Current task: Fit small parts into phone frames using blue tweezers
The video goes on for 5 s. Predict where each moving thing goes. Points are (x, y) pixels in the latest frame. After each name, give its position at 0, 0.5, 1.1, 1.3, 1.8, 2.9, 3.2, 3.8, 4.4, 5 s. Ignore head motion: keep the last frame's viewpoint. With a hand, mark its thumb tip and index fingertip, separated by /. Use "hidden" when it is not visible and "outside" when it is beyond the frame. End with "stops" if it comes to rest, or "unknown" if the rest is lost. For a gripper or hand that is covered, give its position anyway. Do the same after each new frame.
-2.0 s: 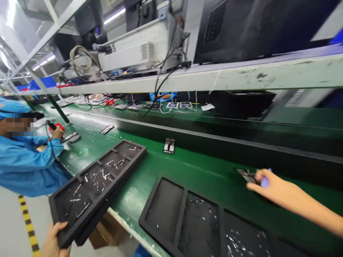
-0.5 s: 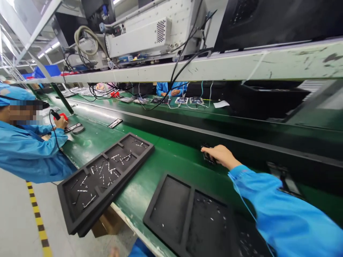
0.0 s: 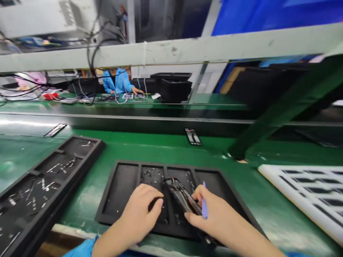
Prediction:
blue tweezers: (204, 202) (215, 182) (201, 179) (200, 180) (198, 178) (219, 188) (211, 196) (205, 194) (212, 194) (176, 162)
black and silver phone frame: (185, 202) (177, 201) (176, 193) (175, 193) (175, 194) (178, 190) (178, 189) (177, 188) (171, 198) (169, 193)
left hand: (160, 199)/(164, 200) (161, 186)/(164, 177) (167, 190)/(173, 185) (168, 190)/(174, 185) (169, 191)/(174, 185) (163, 186)/(174, 179) (164, 185)/(174, 180) (168, 189)/(174, 177) (180, 215)/(177, 196) (182, 213)/(178, 193)
right hand: (189, 212)/(197, 206) (193, 179)/(198, 185) (183, 175)/(186, 180) (182, 176)/(180, 179) (181, 173)/(179, 180) (200, 185)/(196, 182) (206, 192)/(193, 191) (206, 196)/(191, 189) (199, 187)/(192, 188) (167, 168)/(164, 172)

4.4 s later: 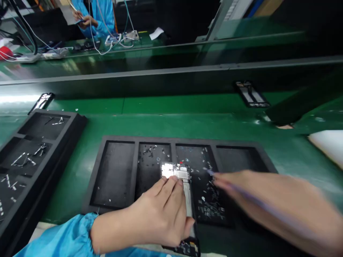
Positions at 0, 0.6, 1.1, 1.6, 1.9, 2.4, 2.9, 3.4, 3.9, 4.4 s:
blue tweezers: (257, 202) (188, 142) (188, 148) (195, 140) (175, 147) (173, 153) (183, 144) (183, 149) (181, 146) (183, 143)
black and silver phone frame: (181, 207) (177, 192) (177, 192) (178, 190) (178, 190) (178, 191) (178, 193) (177, 195) (176, 195) (180, 202)
left hand: (191, 220)/(186, 192) (194, 219)/(188, 186) (195, 220)/(190, 186) (197, 222)/(189, 186) (192, 213)/(193, 189) (207, 236)/(191, 192) (196, 223)/(192, 190) (195, 221)/(196, 189) (193, 220)/(196, 191) (164, 161)/(163, 164)
right hand: (230, 187)/(214, 183) (173, 152)/(167, 156) (169, 157)/(167, 159) (170, 152)/(169, 150) (163, 150)/(159, 152) (163, 156)/(160, 160) (170, 149)/(174, 162) (169, 150)/(176, 161) (168, 148)/(177, 159) (174, 141)/(186, 158)

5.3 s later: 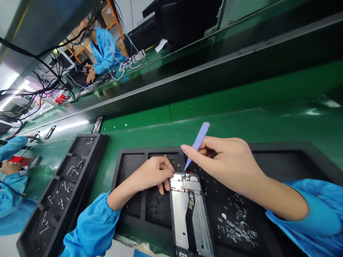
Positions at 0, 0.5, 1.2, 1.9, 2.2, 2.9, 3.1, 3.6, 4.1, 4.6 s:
blue tweezers: (197, 144) (193, 146) (194, 145) (193, 146) (193, 145) (199, 140) (215, 147) (199, 231) (314, 80) (217, 99)
black and silver phone frame: (190, 216) (191, 219) (191, 219) (191, 222) (191, 223) (192, 225) (192, 227) (191, 214) (271, 103) (262, 100)
black and silver phone frame: (98, 124) (98, 124) (98, 124) (98, 124) (98, 124) (98, 124) (98, 124) (110, 121) (112, 113) (197, 224)
left hand: (173, 176)/(173, 173) (175, 175)/(174, 174) (174, 176)/(173, 174) (175, 177)/(174, 175) (174, 179)/(174, 177) (173, 177)/(175, 177) (169, 169)/(170, 173) (116, 123)/(110, 121) (120, 114)/(104, 108) (228, 244)/(199, 180)
right hand: (185, 146)/(204, 162) (182, 148)/(202, 163) (183, 148)/(198, 161) (183, 148)/(194, 160) (183, 148)/(196, 159) (186, 140)/(182, 138) (194, 147)/(195, 148) (177, 237)/(180, 236) (263, 120)/(293, 106) (207, 95)/(210, 106)

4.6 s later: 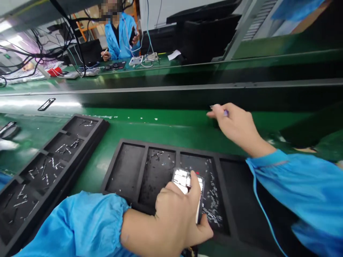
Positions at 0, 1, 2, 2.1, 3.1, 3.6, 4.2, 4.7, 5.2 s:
blue tweezers: (221, 111) (182, 148) (163, 149) (163, 148) (192, 143) (198, 139) (243, 143) (236, 165) (237, 167)
black and silver phone frame: (249, 122) (242, 117) stops
black and silver phone frame: (186, 203) (174, 180) (176, 186) (175, 186) (177, 191) (183, 193) (190, 189) (192, 185) (191, 181)
left hand: (204, 221)/(190, 173) (195, 202)/(193, 190) (195, 206)/(189, 188) (194, 204)/(189, 187) (171, 167)/(168, 175) (173, 156)/(176, 158) (178, 153)/(176, 155) (174, 158)/(173, 160) (174, 160)/(173, 160)
right hand: (215, 106)/(212, 116) (170, 146)/(167, 146) (154, 152)/(154, 159) (154, 152)/(155, 159) (178, 146)/(190, 160) (186, 139)/(197, 154) (226, 143)/(218, 150) (220, 167)/(216, 171) (220, 169)/(215, 173)

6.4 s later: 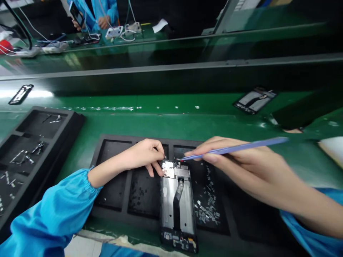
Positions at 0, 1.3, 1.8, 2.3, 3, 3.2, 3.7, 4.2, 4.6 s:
blue tweezers: (233, 148) (186, 149) (188, 150) (204, 142) (202, 146) (200, 147) (197, 146) (198, 143) (202, 140)
left hand: (165, 157)/(164, 157) (168, 158)/(167, 158) (167, 158)/(166, 158) (170, 155)/(167, 159) (165, 156)/(166, 159) (163, 157)/(166, 159) (165, 161)/(165, 167) (163, 162)/(164, 166) (167, 165)/(167, 166)
right hand: (202, 155)/(189, 157) (174, 155)/(170, 160) (176, 156)/(172, 162) (182, 147)/(184, 148) (182, 151)/(180, 156) (181, 154)/(179, 159) (179, 155)/(179, 159) (184, 153)/(191, 150) (186, 150)/(194, 147)

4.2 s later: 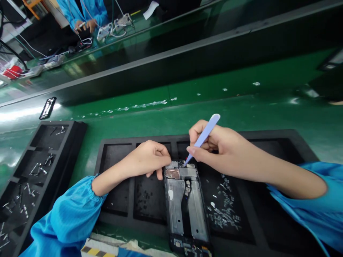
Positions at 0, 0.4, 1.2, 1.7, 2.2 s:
blue tweezers: (203, 138) (207, 134) (209, 132) (212, 117) (208, 118)
left hand: (166, 162)/(168, 166) (171, 166)/(170, 166) (173, 166)/(171, 165) (151, 169)/(158, 153) (142, 151)/(145, 150)
right hand: (186, 151)/(195, 146) (189, 147)/(198, 142) (192, 144)/(202, 139) (203, 120)/(203, 113) (202, 123)/(200, 118)

